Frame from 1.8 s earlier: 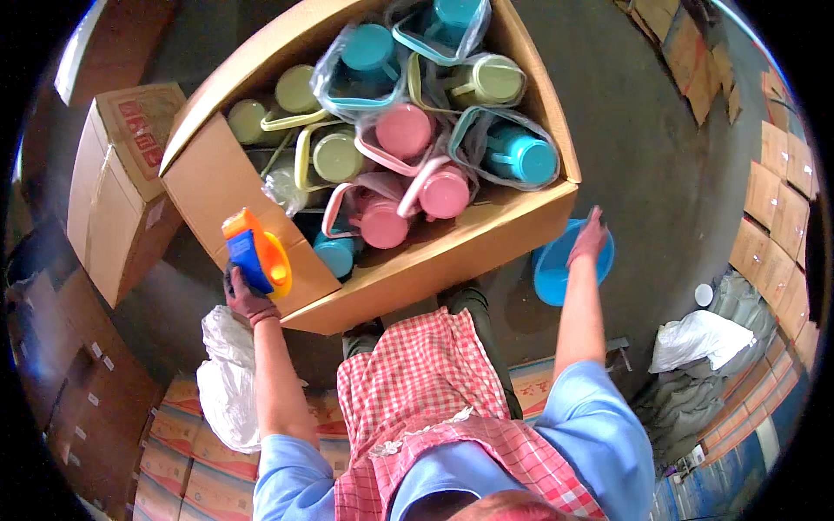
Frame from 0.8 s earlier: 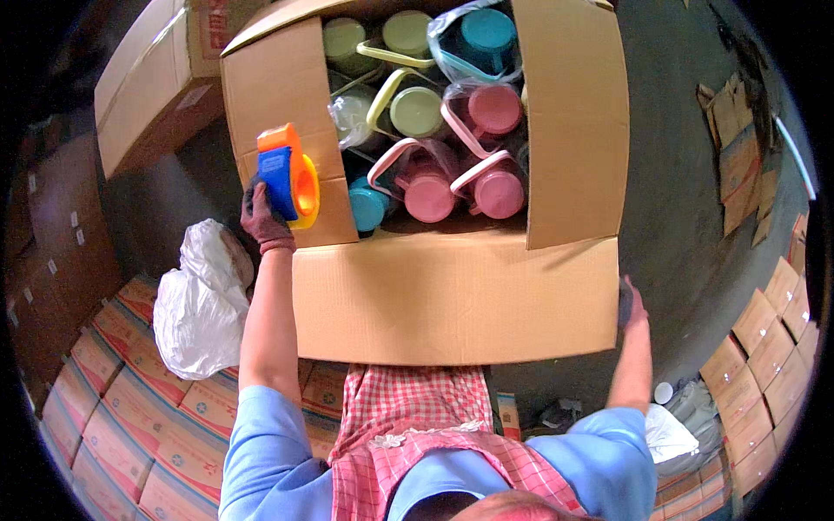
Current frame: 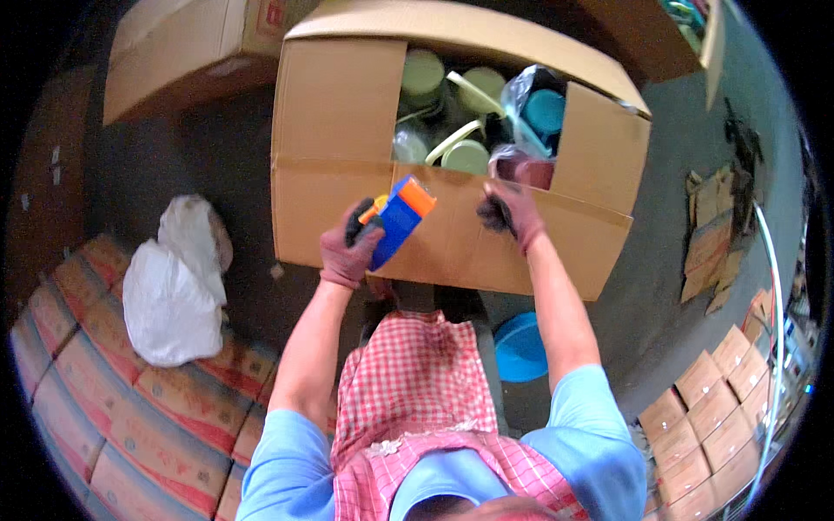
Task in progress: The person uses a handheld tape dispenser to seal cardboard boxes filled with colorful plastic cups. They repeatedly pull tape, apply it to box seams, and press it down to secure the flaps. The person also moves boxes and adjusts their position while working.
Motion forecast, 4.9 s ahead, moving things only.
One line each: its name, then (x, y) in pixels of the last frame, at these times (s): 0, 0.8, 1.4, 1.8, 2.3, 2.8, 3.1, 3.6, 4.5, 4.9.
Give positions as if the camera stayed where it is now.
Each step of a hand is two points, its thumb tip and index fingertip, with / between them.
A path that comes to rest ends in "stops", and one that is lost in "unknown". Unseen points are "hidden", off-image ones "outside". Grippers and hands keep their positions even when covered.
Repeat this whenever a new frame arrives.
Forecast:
blue and orange tape dispenser: (395, 220) (375, 229) (343, 245) (468, 162) (501, 186) (589, 223) (612, 236) (619, 263) (352, 202) (461, 211)
large cardboard box of cups: (453, 163) (459, 162) (464, 183) (467, 191) (525, 185) (536, 195) (496, 185) (464, 208) (516, 211) (504, 215)
left hand: (380, 229)/(364, 202) (358, 241)/(341, 220) (321, 256)/(314, 242) (441, 164)/(423, 137) (487, 201)/(470, 152) (580, 218)/(583, 177) (606, 237)/(613, 205) (605, 278)/(602, 238) (354, 208)/(335, 178) (454, 227)/(427, 186)
right hand: (488, 182)/(485, 190) (633, 71)/(643, 82) (607, 201)/(618, 173) (597, 205)/(617, 179) (566, 177)/(549, 169) (642, 241)/(634, 244) (611, 224)/(605, 233) (637, 225)/(626, 226) (515, 208)/(549, 181) (509, 202)/(535, 171)

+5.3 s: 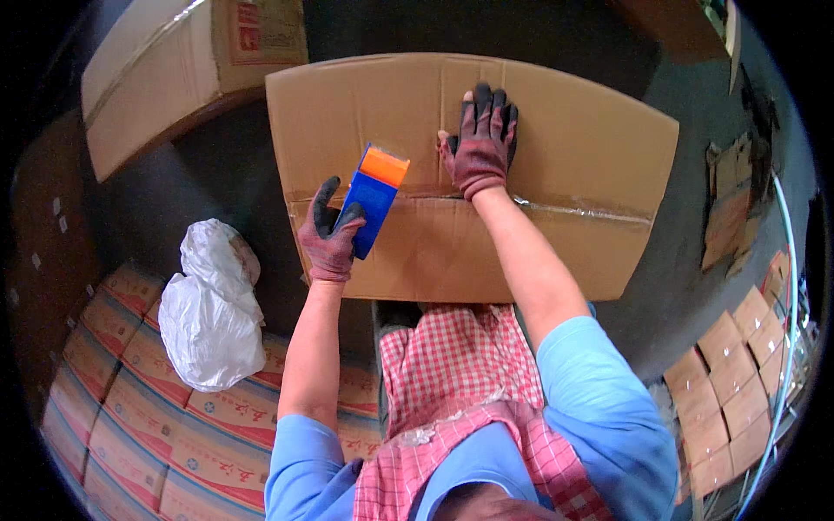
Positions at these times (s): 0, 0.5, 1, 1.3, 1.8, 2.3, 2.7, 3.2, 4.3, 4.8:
blue and orange tape dispenser: (370, 198) (347, 187) (341, 183) (309, 187) (403, 202) (390, 207) (370, 163) outside outside outside
large cardboard box of cups: (467, 189) (450, 184) (445, 175) (431, 169) (363, 201) stops
large cardboard box of cups: (684, 29) (684, 29) (684, 29) (684, 29) (684, 29) (684, 29) (684, 29) hidden hidden outside
left hand: (366, 211)/(337, 180) (343, 198)/(317, 175) (331, 192)/(307, 174) (301, 199)/(284, 185) (383, 221)/(377, 214) (370, 213)/(367, 219) (344, 179)/(343, 171) outside outside outside
right hand: (446, 134)/(473, 95) (437, 110)/(449, 74) (425, 125)/(436, 87) (419, 203)/(418, 163) (577, 196)/(572, 184) (631, 134)/(628, 138) (599, 48)/(601, 56) (621, 42)/(607, 52) outside/(636, 12) (490, 23)/(492, 51)

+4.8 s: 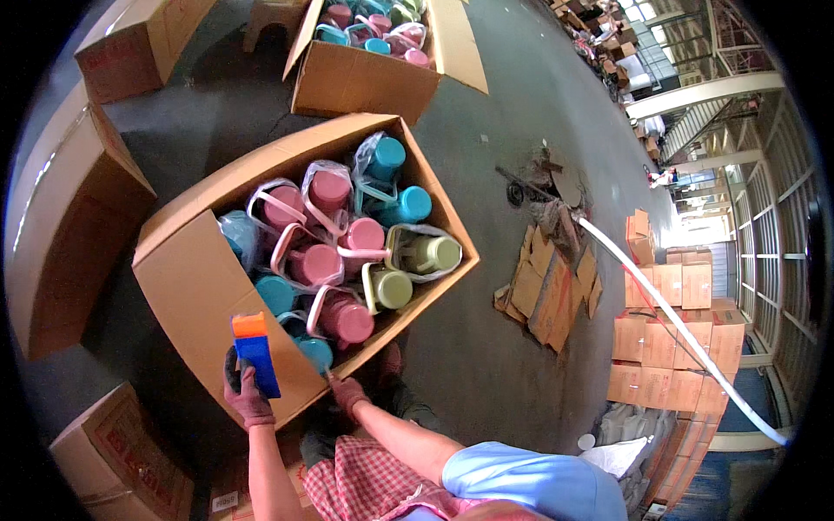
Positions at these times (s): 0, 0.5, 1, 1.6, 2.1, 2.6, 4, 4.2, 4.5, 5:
blue and orange tape dispenser: (255, 354) (233, 365) (218, 371) (219, 372) (226, 367) (315, 329) (318, 327) (318, 334) (322, 332) (345, 312)
large cardboard box of cups: (313, 267) (322, 266) (350, 252) (312, 269) (344, 268) (314, 247) (298, 257) (300, 257) (303, 258) (303, 269)
left hand: (250, 363)/(233, 349) (226, 377)/(209, 364) (201, 384)/(191, 374) (205, 382)/(197, 373) (212, 377)/(199, 367) (310, 348)/(270, 308) (317, 346)/(287, 323) (319, 353)/(289, 329) (324, 352)/(296, 332) (346, 330)/(320, 307)
right hand: (327, 374)/(338, 386) (475, 303)/(473, 313) (493, 270)/(470, 267) (479, 275)/(478, 284) (526, 307)/(505, 309) (401, 243)/(389, 252) (401, 102)/(402, 110) (422, 123)/(408, 124) (418, 199)/(406, 182) (328, 256)/(325, 251)

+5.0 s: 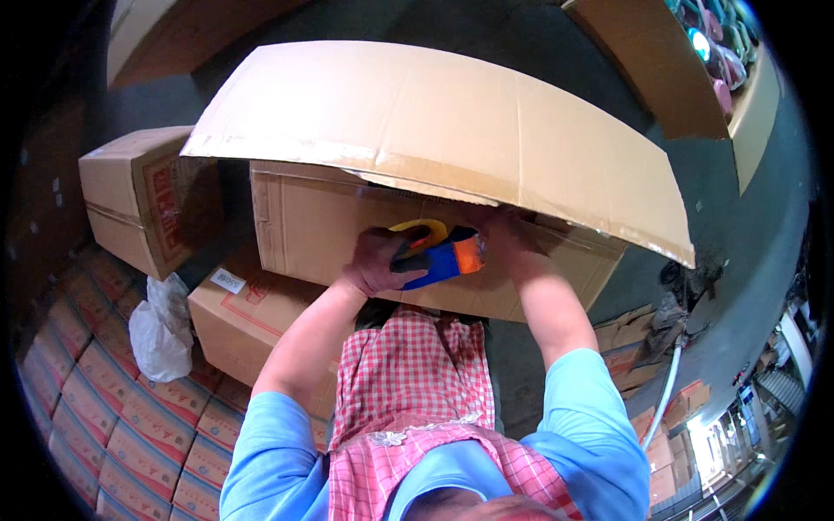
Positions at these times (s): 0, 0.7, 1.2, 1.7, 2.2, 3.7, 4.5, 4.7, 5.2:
blue and orange tape dispenser: (438, 255) (455, 256) (470, 153) (487, 225) (478, 227) (611, 251) (323, 166) (304, 199) (298, 322)
large cardboard box of cups: (437, 189) (447, 193) (462, 205) (471, 197) (488, 205) (468, 184) (521, 187) (510, 208) (494, 165)
left hand: (424, 271)/(422, 230) (440, 271)/(444, 230) (445, 176)/(420, 113) (464, 234)/(453, 191) (467, 244)/(455, 192) (609, 267)/(604, 231) (357, 176)/(351, 142) (310, 198)/(286, 173) (284, 315)/(275, 306)
right hand: (474, 187)/(476, 176) (557, 201)/(581, 165) (502, 230)/(537, 193) (498, 230)/(525, 197) (505, 216)/(499, 211) (641, 226)/(619, 224) (525, 187)/(569, 164) (486, 199)/(530, 174) (538, 253)/(547, 223)

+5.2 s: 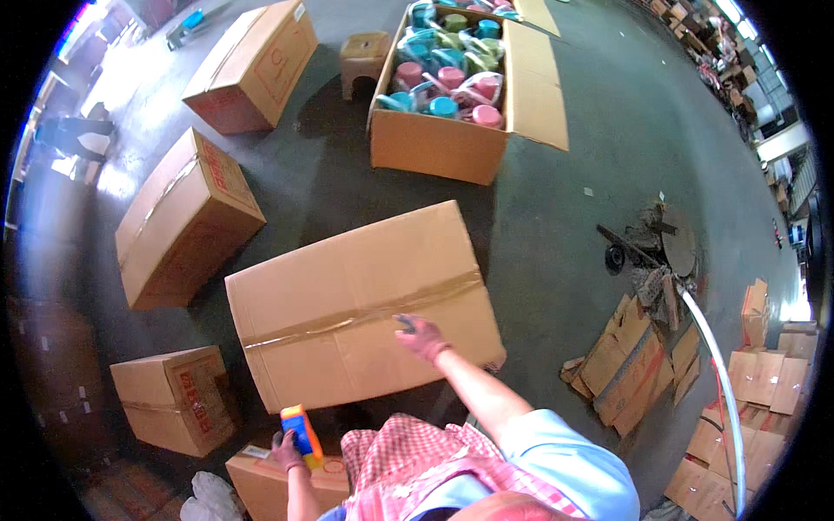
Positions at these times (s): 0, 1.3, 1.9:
blue and orange tape dispenser: (301, 435) (425, 261) (387, 146)
left hand: (290, 430)/(285, 428) (416, 249)/(406, 260) (371, 144)/(365, 149)
right hand: (398, 335)/(400, 318) (611, 255)/(607, 254) (566, 194)/(567, 202)

